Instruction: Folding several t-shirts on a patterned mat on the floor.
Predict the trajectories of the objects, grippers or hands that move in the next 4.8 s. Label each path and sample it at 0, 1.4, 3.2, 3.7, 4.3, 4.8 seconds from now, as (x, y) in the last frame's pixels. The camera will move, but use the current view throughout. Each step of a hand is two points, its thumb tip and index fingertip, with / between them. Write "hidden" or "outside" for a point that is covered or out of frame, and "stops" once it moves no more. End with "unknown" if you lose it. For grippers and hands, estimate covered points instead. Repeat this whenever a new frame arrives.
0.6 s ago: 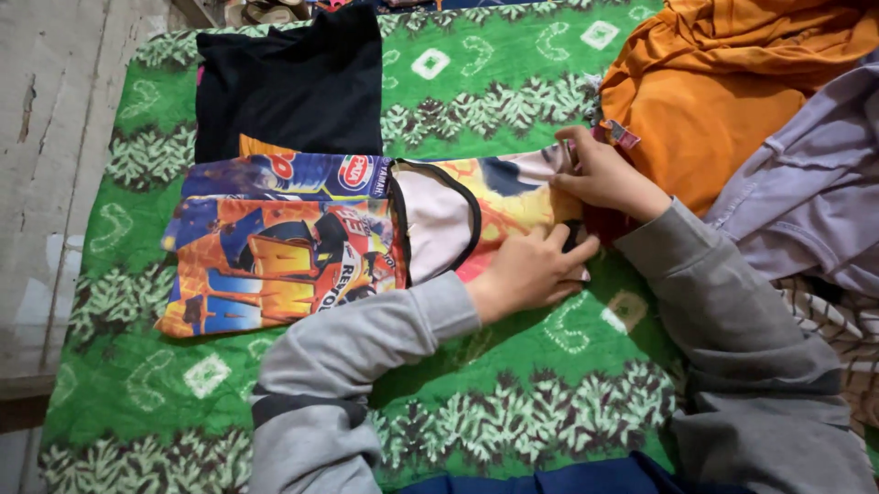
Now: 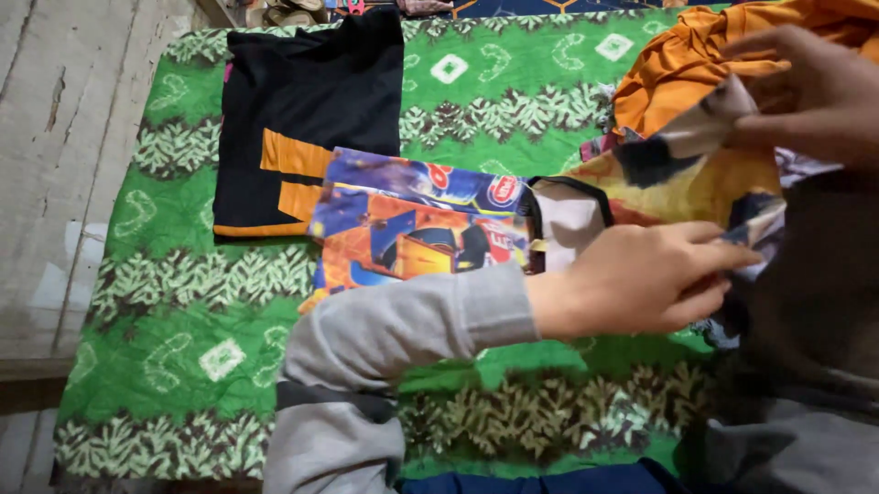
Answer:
colorful motorcycle racing print t-shirt: (549, 220) (408, 249) (300, 118) (298, 109) (291, 120) (291, 131)
left hand: (722, 296)/(758, 264) (344, 273)/(326, 248) unknown
right hand: (733, 133)/(726, 54) (410, 204)/(416, 178) (355, 114)/(342, 29) (366, 118)/(381, 91) (346, 187)/(352, 117) (349, 200)/(363, 112)

